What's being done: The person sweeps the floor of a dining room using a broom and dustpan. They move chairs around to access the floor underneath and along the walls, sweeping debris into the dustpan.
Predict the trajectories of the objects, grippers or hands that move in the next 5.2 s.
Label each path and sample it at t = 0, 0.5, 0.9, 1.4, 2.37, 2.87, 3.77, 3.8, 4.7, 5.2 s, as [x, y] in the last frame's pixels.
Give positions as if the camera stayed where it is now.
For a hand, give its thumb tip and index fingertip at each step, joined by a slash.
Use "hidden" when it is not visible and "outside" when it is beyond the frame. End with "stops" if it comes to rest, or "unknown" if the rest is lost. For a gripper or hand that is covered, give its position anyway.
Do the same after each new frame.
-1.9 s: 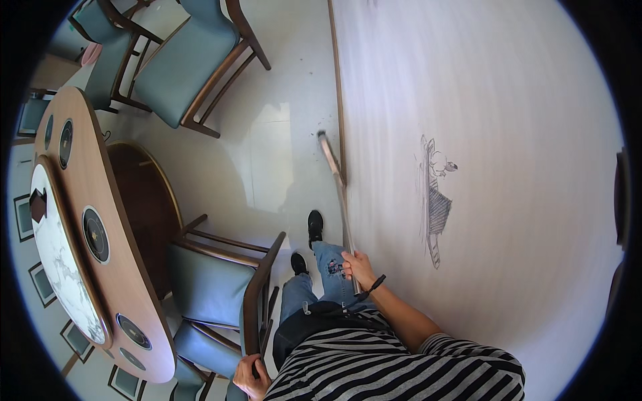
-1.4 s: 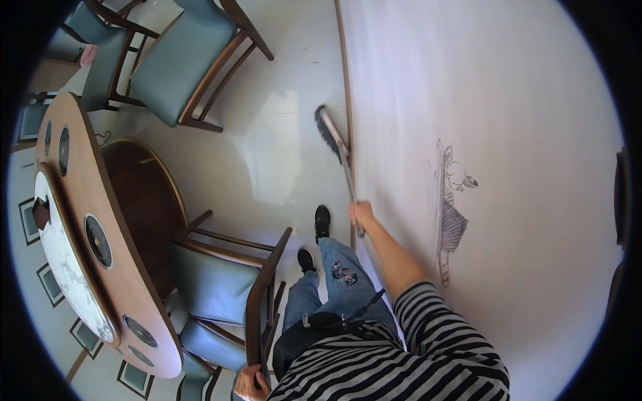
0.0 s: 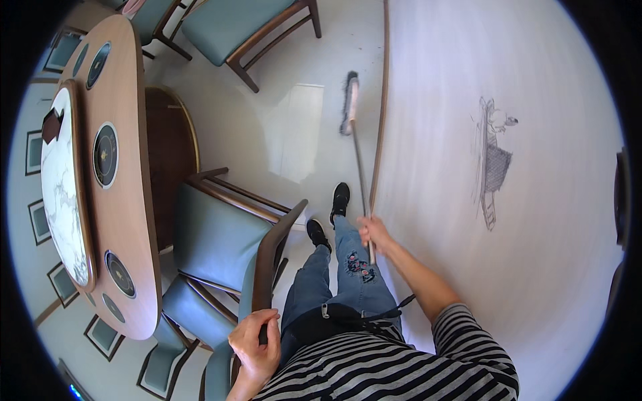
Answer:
long-handled broom: [356, 145] [297, 167] [353, 110] [226, 129] [268, 94] [231, 156] [252, 109] [247, 109] [215, 125] [203, 141]
wooden chair with teal cushions: [231, 246] [231, 246] [231, 246] [231, 246] [231, 246] [231, 246] [233, 251] [235, 250] [243, 252] [242, 250]
left hand: [269, 317]/[270, 313] [262, 322]/[265, 318] [267, 321]/[269, 314] [260, 317]/[263, 313] [279, 220]/[285, 226] [286, 231]/[291, 234] [288, 267]/[273, 276] [288, 269]/[274, 278] [313, 283]/[298, 294] [310, 286]/[297, 297]
right hand: [359, 218]/[363, 220] [323, 193]/[326, 196] [369, 174]/[374, 177] [258, 153]/[264, 152] [327, 115]/[333, 115] [266, 167]/[268, 171] [321, 120]/[327, 125] [314, 120]/[321, 124] [245, 126]/[249, 132] [226, 122]/[232, 121]

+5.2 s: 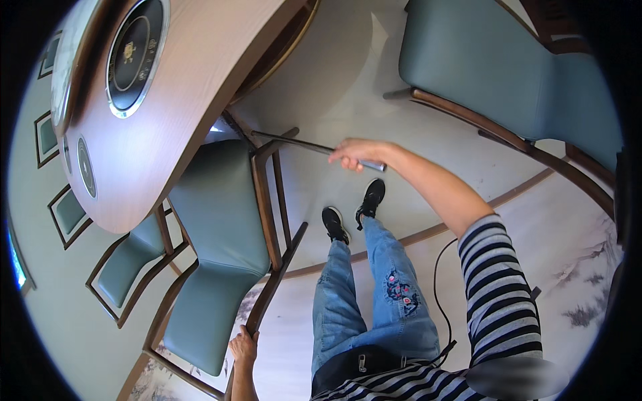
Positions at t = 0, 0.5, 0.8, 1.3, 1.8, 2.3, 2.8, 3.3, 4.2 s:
long-handled broom: [286, 140] [328, 109] [327, 134] [371, 174] [321, 174] [267, 135] [365, 186] [307, 110] [305, 166]
wooden chair with teal cushions: [226, 251] [225, 249] [227, 249] [228, 252] [227, 249] [224, 250] [224, 257] [226, 264] [229, 279]
left hand: [258, 334]/[244, 331] [258, 335]/[243, 331] [258, 335]/[244, 332] [258, 331]/[242, 326] [257, 329]/[241, 325] [258, 330]/[243, 327] [258, 330]/[246, 327] [251, 361]/[263, 370] [272, 364]/[277, 367]
right hand: [331, 159]/[335, 162] [373, 145]/[365, 149] [351, 207]/[343, 207] [381, 239]/[371, 237] [336, 265]/[324, 261] [256, 175]/[257, 179] [369, 255]/[365, 253] [336, 160]/[325, 162] [375, 250]/[378, 239]

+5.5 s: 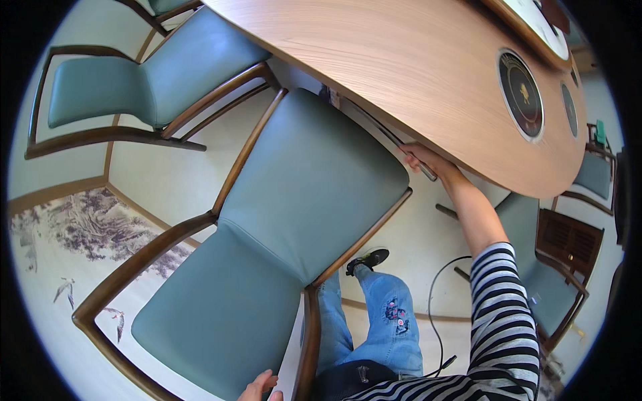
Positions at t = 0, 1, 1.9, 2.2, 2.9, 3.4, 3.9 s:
long-handled broom: [369, 118] [427, 245] [440, 295] [438, 263] [456, 323] [461, 305] [477, 333]
wooden chair with teal cushions: [271, 236] [304, 225] [344, 227] [308, 206] [335, 175] stops
wooden chair with teal cushions: [532, 261] [532, 261] [532, 261] [532, 261] [532, 261] [532, 261] [546, 280]
left hand: [275, 390]/[269, 374] [289, 338]/[288, 345] [338, 332]/[331, 330] [289, 302]/[275, 298] [404, 282]/[396, 277] [513, 290]/[511, 283] [531, 309]/[532, 306]
right hand: [401, 146]/[399, 151] [416, 307]/[410, 305] [418, 338]/[415, 340] [419, 307]/[416, 308] [433, 353]/[429, 354] [443, 331]/[440, 330] [461, 352]/[457, 353]

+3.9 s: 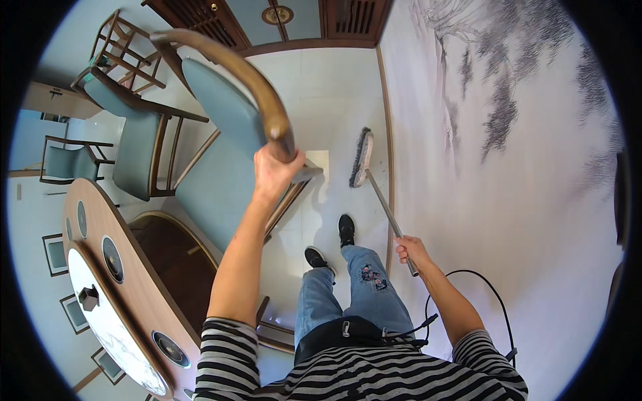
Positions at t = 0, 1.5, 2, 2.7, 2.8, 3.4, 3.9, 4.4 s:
long-handled broom: [376, 188] [349, 191] [371, 184] [355, 192] [336, 198] [251, 225] [343, 134] [236, 188]
wooden chair with teal cushions: [236, 160] [263, 259] [262, 267] [260, 300] [263, 301] [254, 292] stops
left hand: [297, 155]/[292, 155] [298, 380]/[316, 390] [305, 380]/[324, 392] outside outside [252, 359]/[242, 346] [240, 341]/[247, 339] [234, 339]/[247, 340]
right hand: [397, 236]/[400, 240] [395, 220]/[400, 221] [410, 215]/[416, 219] [402, 226]/[406, 228] [389, 228]/[394, 228] [286, 238]/[291, 238] [387, 146]/[391, 147] [278, 196]/[280, 197]

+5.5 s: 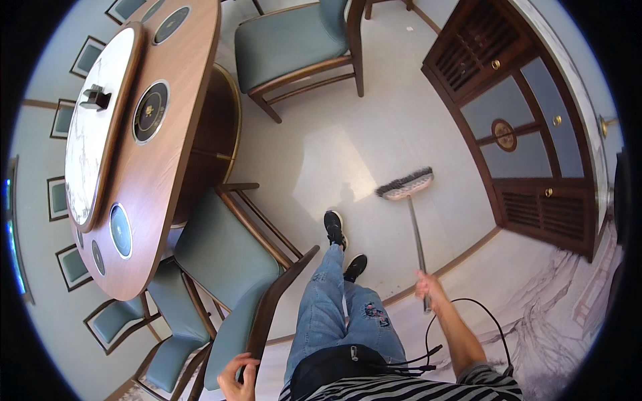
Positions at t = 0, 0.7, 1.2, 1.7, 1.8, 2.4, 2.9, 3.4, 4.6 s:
long-handled broom: [413, 218] [256, 159] [253, 138] [340, 160] [379, 164] [326, 111] [434, 155] [408, 168] [362, 316]
left hand: [253, 358]/[260, 359] [320, 267]/[317, 269] [340, 270]/[338, 275] [323, 267]/[321, 271] [321, 268]/[318, 272] [336, 259]/[333, 263] [340, 245]/[335, 249] [348, 221]/[340, 226] [415, 153]/[408, 148]
right hand: [421, 273]/[418, 275] [286, 196]/[288, 202] [271, 164]/[272, 170] [390, 196]/[390, 204] [418, 206]/[418, 214] [350, 141]/[350, 148] [446, 211]/[443, 214] [423, 205]/[424, 212] [345, 300]/[342, 301]

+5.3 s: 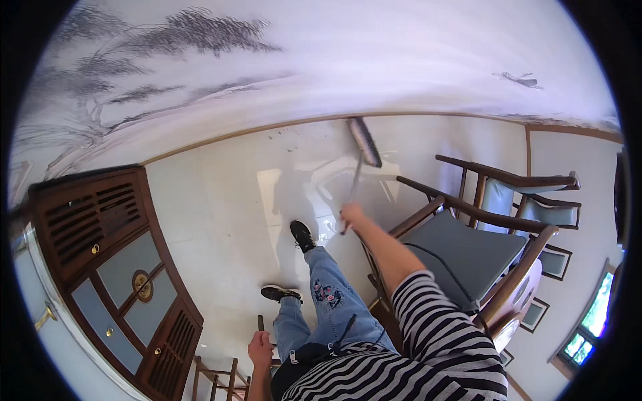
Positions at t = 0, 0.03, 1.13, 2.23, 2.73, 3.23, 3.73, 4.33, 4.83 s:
long-handled broom: [357, 175] [346, 173] [318, 185] [226, 193] [169, 199] [163, 216] [148, 212] [162, 237] [176, 251]
left hand: [265, 334]/[269, 336] [266, 334]/[269, 336] [271, 349]/[275, 351] [270, 351]/[274, 351] [268, 345]/[272, 345] [286, 338]/[292, 337] [304, 331]/[311, 331] [299, 326]/[306, 325] [297, 329]/[305, 328]
right hand: [344, 218]/[345, 215] [334, 221]/[336, 220] [306, 218]/[306, 223] [269, 227]/[275, 231] [202, 220]/[208, 221] [189, 235]/[193, 237] [164, 231]/[166, 232] [195, 242]/[201, 242] [208, 266]/[215, 270]

